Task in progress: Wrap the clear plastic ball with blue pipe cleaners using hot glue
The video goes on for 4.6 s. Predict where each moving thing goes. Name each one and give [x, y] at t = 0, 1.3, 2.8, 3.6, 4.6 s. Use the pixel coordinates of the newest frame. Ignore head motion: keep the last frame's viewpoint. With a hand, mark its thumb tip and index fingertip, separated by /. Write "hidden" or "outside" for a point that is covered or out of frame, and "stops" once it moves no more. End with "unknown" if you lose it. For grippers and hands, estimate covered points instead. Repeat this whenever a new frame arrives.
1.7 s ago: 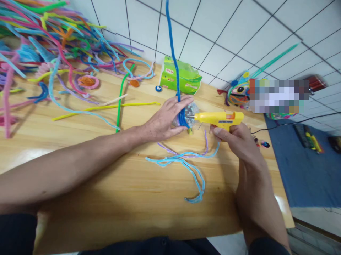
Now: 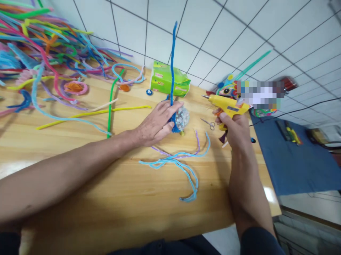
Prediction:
yellow hot glue gun: [229, 106] [215, 113] stops
dark blue pipe cleaner: [172, 71] [175, 80] [190, 73] [206, 75] [189, 81]
left hand: [174, 126]/[186, 103] [174, 131]/[188, 99] [177, 131]/[182, 103] stops
right hand: [217, 115]/[216, 115] [178, 118]/[180, 117] stops

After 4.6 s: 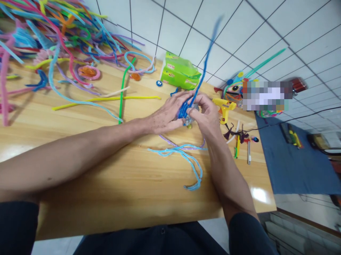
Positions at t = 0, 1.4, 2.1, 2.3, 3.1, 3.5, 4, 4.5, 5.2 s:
dark blue pipe cleaner: [204, 72] [218, 87] [222, 81] [224, 83] [217, 87] [219, 84] [213, 87] [215, 85] [212, 88]

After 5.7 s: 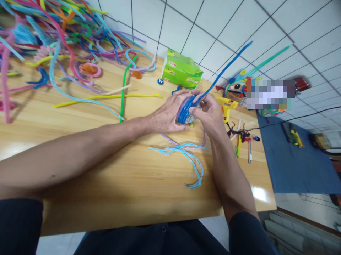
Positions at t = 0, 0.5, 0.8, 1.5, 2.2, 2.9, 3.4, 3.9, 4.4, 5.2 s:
dark blue pipe cleaner: [216, 81] [217, 84] [213, 89] [211, 90] [211, 88] [212, 87] [211, 88] [211, 92] [212, 89] [209, 95]
left hand: [188, 128]/[195, 96] [187, 122]/[195, 98] [187, 122]/[196, 94] [189, 122]/[196, 97] [191, 120]/[197, 96] [187, 123]/[196, 95] [191, 118]/[197, 95] [191, 120]/[196, 97] [191, 116]/[196, 95] [190, 117]/[193, 96]

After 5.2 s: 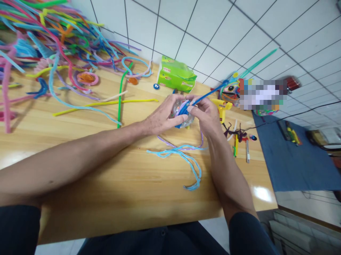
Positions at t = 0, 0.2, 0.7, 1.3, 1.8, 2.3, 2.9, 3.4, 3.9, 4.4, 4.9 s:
dark blue pipe cleaner: [202, 98] [203, 97] [200, 99] [199, 101] [199, 102] [197, 103] [197, 103] [195, 105] [192, 106] stops
left hand: [186, 119]/[187, 99] [185, 117]/[188, 99] [187, 118]/[189, 100] [186, 116]/[186, 100] [186, 117]/[188, 98] [187, 120]/[188, 100] [185, 118]/[189, 100] [188, 117]/[188, 101] [189, 126]/[192, 101] [189, 129]/[194, 102] [185, 120]/[188, 103]

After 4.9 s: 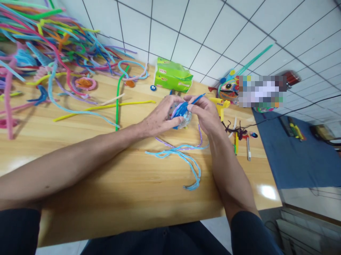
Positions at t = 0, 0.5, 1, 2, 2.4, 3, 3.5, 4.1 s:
dark blue pipe cleaner: [189, 106] [185, 106] [183, 107] [182, 107] stops
left hand: [182, 120]/[185, 103] [183, 122]/[183, 101] [182, 119]/[180, 103] [184, 114]/[186, 100] [182, 118]/[186, 99] [182, 119]/[182, 101] [183, 118]/[180, 98] [183, 120]/[182, 102]
right hand: [186, 107]/[189, 104] [183, 109]/[188, 105] [186, 106]/[189, 104] [185, 109]/[188, 106] [187, 107]/[189, 104] [186, 109]/[189, 108] [184, 110]/[187, 109] [186, 112]/[189, 112]

